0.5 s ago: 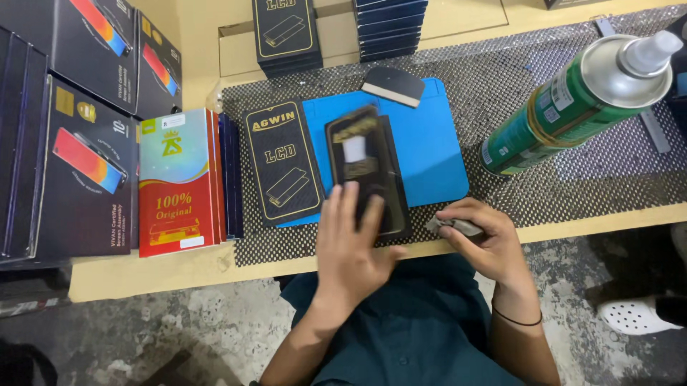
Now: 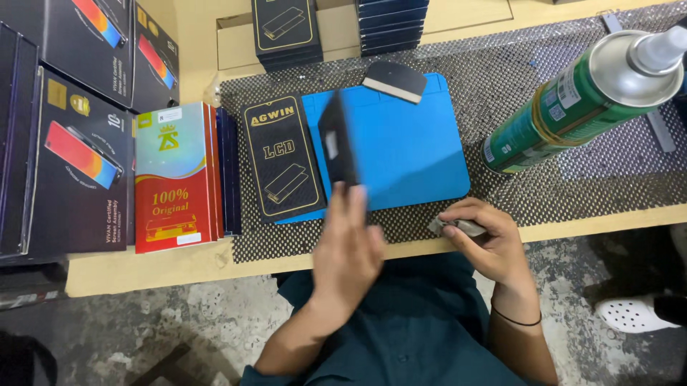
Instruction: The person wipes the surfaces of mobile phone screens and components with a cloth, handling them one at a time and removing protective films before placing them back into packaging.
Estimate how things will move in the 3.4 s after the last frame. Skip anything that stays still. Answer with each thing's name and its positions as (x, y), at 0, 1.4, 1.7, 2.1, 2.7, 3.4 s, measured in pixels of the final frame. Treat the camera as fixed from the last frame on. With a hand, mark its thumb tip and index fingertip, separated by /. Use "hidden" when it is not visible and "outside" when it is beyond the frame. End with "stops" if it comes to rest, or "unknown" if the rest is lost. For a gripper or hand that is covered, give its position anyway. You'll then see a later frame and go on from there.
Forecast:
black and gold AGWIN LCD box: (341, 152) (394, 189) (395, 190) (390, 184) (380, 181) (370, 188)
small grey wiping cloth: (453, 226) outside outside outside (382, 243) (362, 180)
left hand: (378, 230)/(360, 187) (407, 256)/(397, 209) (403, 253)/(382, 205) (388, 250)/(365, 216) (405, 262)/(361, 200) (381, 268)/(328, 195)
right hand: (443, 227)/(441, 217) (680, 29)/outside (672, 23)/outside (660, 42)/(684, 52) (393, 230)/(391, 237) (364, 184)/(368, 183)

